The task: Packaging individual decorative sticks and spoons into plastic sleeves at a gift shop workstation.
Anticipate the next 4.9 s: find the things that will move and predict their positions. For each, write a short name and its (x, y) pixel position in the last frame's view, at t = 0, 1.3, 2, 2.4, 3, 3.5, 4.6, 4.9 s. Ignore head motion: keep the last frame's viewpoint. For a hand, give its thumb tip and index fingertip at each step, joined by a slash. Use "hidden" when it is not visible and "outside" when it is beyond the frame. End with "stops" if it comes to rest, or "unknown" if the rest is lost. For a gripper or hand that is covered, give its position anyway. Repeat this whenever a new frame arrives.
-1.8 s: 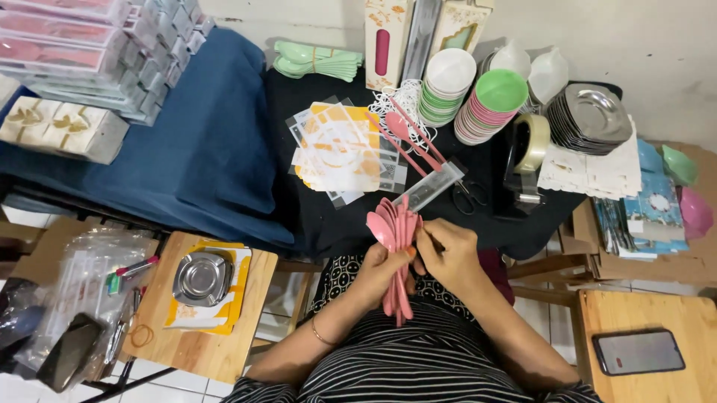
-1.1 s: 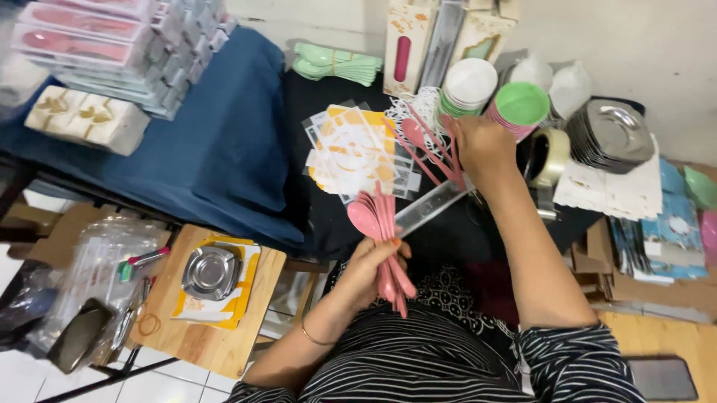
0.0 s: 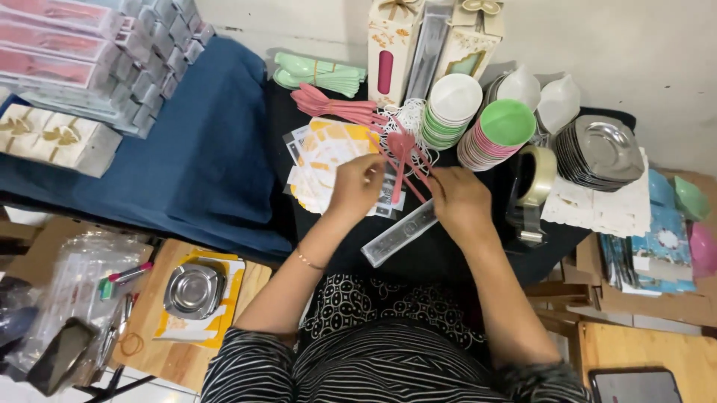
pink plastic fork: (417, 168) (420, 198) (489, 280) (571, 270) (595, 307) (620, 370) (495, 317) (471, 305)
pink plastic spoon: (401, 162) (417, 187) (486, 274) (566, 263) (586, 292) (610, 341) (493, 298) (470, 288)
clear plastic sleeve box: (408, 229) (408, 229) (408, 229) (418, 226) (441, 261) (440, 272) (445, 276) (447, 273)
left hand: (384, 170)/(391, 163) (416, 201)/(422, 176) (454, 269)/(452, 246) (438, 229)/(444, 195) (452, 273)/(453, 247) (452, 284)/(450, 265) (463, 287)/(455, 267) (460, 280)/(442, 257)
right hand: (430, 178)/(432, 174) (412, 213)/(423, 179) (505, 265)/(500, 253) (608, 265)/(614, 258) (644, 301)/(650, 289) (673, 360)/(686, 351) (523, 292)/(512, 279) (502, 279)/(489, 273)

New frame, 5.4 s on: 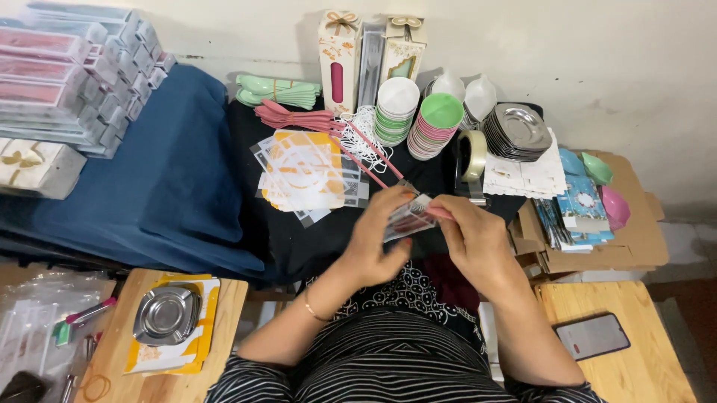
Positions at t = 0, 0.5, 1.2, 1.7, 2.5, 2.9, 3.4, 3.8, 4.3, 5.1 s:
pink plastic fork: (417, 218) (406, 229) (407, 233) (408, 228) (388, 220) (385, 220) (385, 222) (386, 220) (390, 209) (277, 243)
pink plastic spoon: (417, 218) (406, 229) (407, 233) (408, 228) (388, 220) (385, 220) (385, 222) (386, 220) (390, 209) (277, 243)
clear plastic sleeve box: (407, 219) (398, 230) (395, 233) (396, 228) (383, 220) (381, 220) (381, 219) (383, 217) (387, 208) (277, 241)
left hand: (412, 238)/(413, 197) (409, 212)/(424, 208) (414, 238)/(428, 216) (399, 214)/(433, 201) (394, 204)/(422, 188) (389, 202)/(414, 185) (384, 202)/(412, 183) (381, 201)/(406, 176) (407, 231)/(407, 217) (306, 247)/(297, 226)
right hand: (439, 212)/(431, 207) (421, 221)/(414, 216) (424, 225)/(418, 223) (427, 219)/(419, 215) (407, 211)/(403, 207) (405, 208)/(408, 211) (401, 215)/(402, 218) (398, 209)/(403, 209) (404, 192)/(393, 189) (384, 197)/(377, 199)

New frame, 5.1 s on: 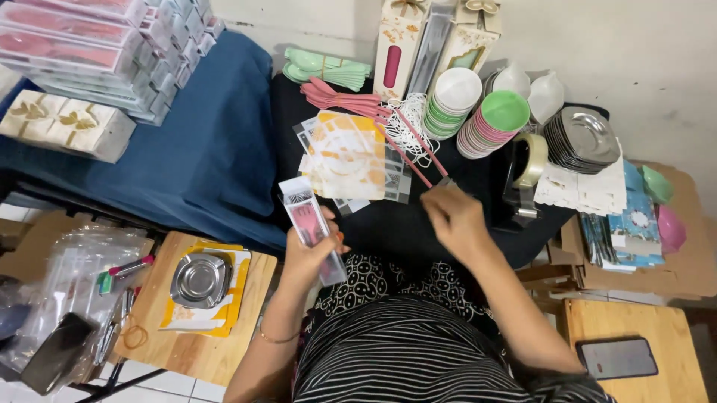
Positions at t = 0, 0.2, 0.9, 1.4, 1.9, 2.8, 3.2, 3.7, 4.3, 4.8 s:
pink plastic fork: (314, 233) (337, 247) (367, 199) (408, 212) (453, 237) (464, 263) (465, 264) (463, 258) (461, 261) (456, 245)
pink plastic spoon: (314, 233) (337, 247) (367, 199) (408, 212) (453, 237) (464, 263) (465, 264) (463, 258) (461, 261) (456, 245)
pair of pink chopsticks: (411, 148) (398, 129) (396, 96) (504, 105) (653, 106) (564, 149) (551, 166) (527, 174) (498, 209) (500, 197)
clear plastic sleeve box: (314, 232) (336, 246) (367, 195) (410, 208) (453, 234) (469, 257) (469, 258) (466, 252) (468, 252) (468, 244)
left hand: (342, 241)/(334, 218) (359, 246)/(352, 231) (396, 205)/(394, 191) (429, 190)/(436, 201) (476, 240)/(485, 223) (495, 263)/(492, 263) (497, 264)/(494, 265) (493, 251)/(500, 254) (491, 257)/(497, 260) (491, 258)/(497, 254)
right hand: (427, 199)/(419, 200) (404, 154)/(402, 152) (411, 128)/(409, 126) (495, 132)/(498, 126) (577, 157)/(584, 152) (503, 201)/(499, 192) (552, 158)/(553, 141) (504, 198)/(500, 191) (512, 219)/(494, 199) (502, 228)/(499, 199)

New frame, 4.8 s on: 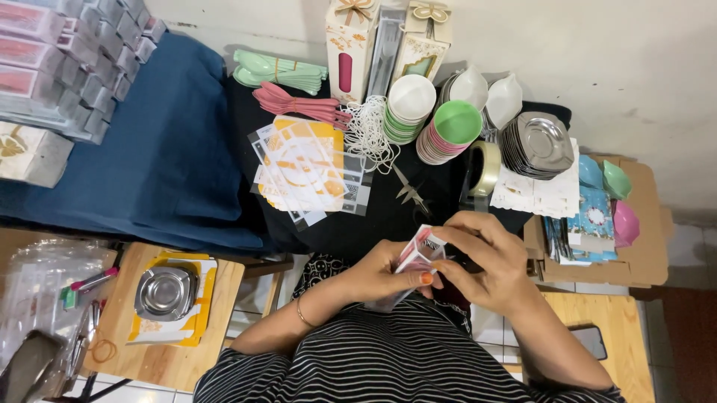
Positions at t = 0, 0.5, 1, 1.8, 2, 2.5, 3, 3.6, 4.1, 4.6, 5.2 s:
pink plastic fork: (400, 266) (395, 250) (390, 234) hidden hidden hidden hidden hidden hidden hidden hidden
pink plastic spoon: (400, 266) (395, 250) (390, 234) hidden hidden hidden hidden hidden hidden hidden hidden
clear plastic sleeve box: (408, 269) (415, 260) (388, 232) (416, 236) (422, 247) (428, 253) (418, 258) (425, 254) (427, 251) (423, 253) (422, 254)
left hand: (432, 280)/(440, 273) (436, 283)/(432, 273) (410, 228)/(419, 209) (430, 251)/(427, 199) (430, 259)/(439, 208) (429, 264)/(431, 246) (418, 262)/(422, 260) (419, 255)/(431, 251) (428, 251)/(434, 251) (422, 250)/(428, 251) (425, 247)/(428, 246)
right hand: (436, 257)/(434, 227) (423, 261)/(423, 244) (425, 262)/(419, 250) (455, 245)/(445, 229) (435, 256)/(436, 237) (440, 256)/(433, 247) (433, 254)/(433, 251) (437, 252)/(436, 247) (440, 247)/(437, 242) (429, 250)/(436, 230) (433, 246)/(434, 239)

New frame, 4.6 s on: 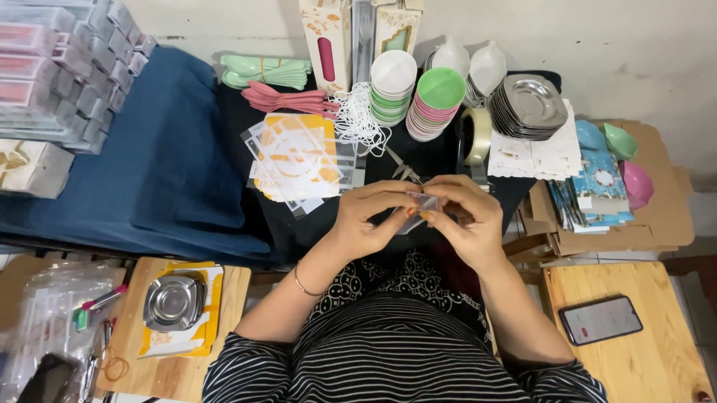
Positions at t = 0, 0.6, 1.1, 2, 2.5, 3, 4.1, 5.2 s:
pink plastic fork: hidden hidden hidden (393, 219) (396, 226) hidden (381, 200) (386, 201)
pink plastic spoon: hidden hidden hidden (393, 219) (396, 226) hidden (381, 200) (386, 201)
clear plastic sleeve box: (417, 210) (415, 210) (413, 215) (394, 223) (397, 231) (408, 232) (381, 201) (385, 196)
left hand: (415, 205)/(420, 205) (417, 202)/(419, 199) (404, 202)/(412, 192) (418, 268)/(424, 261) (412, 262)/(418, 260) (401, 241)/(401, 220) (351, 166)/(351, 157) (370, 186)/(368, 179)
right hand: (424, 209)/(427, 186) (426, 202)/(426, 194) (428, 212)/(424, 214) (425, 261)/(422, 257) (422, 256)/(419, 254) (420, 232)/(418, 222) (402, 219)/(396, 205) (498, 179)/(488, 180)

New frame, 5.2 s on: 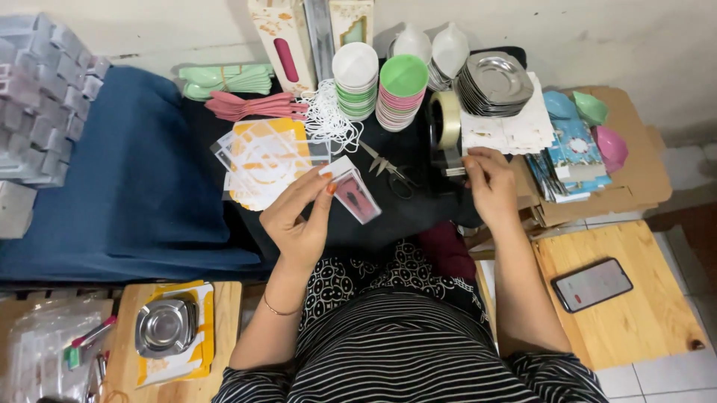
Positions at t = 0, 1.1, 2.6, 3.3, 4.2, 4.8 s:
clear plastic sleeve box: (352, 191) (363, 196) (385, 194) (390, 195) (367, 200) (377, 201)
small piece of clear tape: hidden (457, 174) (422, 216) (408, 200) (402, 195) (412, 195)
left hand: (336, 183)/(332, 176) (345, 184)/(342, 175) (385, 204)/(385, 198) (392, 203)/(399, 196) (377, 203)/(395, 195) (396, 206)/(402, 195)
right hand: (470, 160)/(461, 162) (467, 173)/(463, 186) (428, 225)/(441, 171) (417, 197)/(427, 140) (414, 188)/(414, 134) (417, 193)/(419, 132)

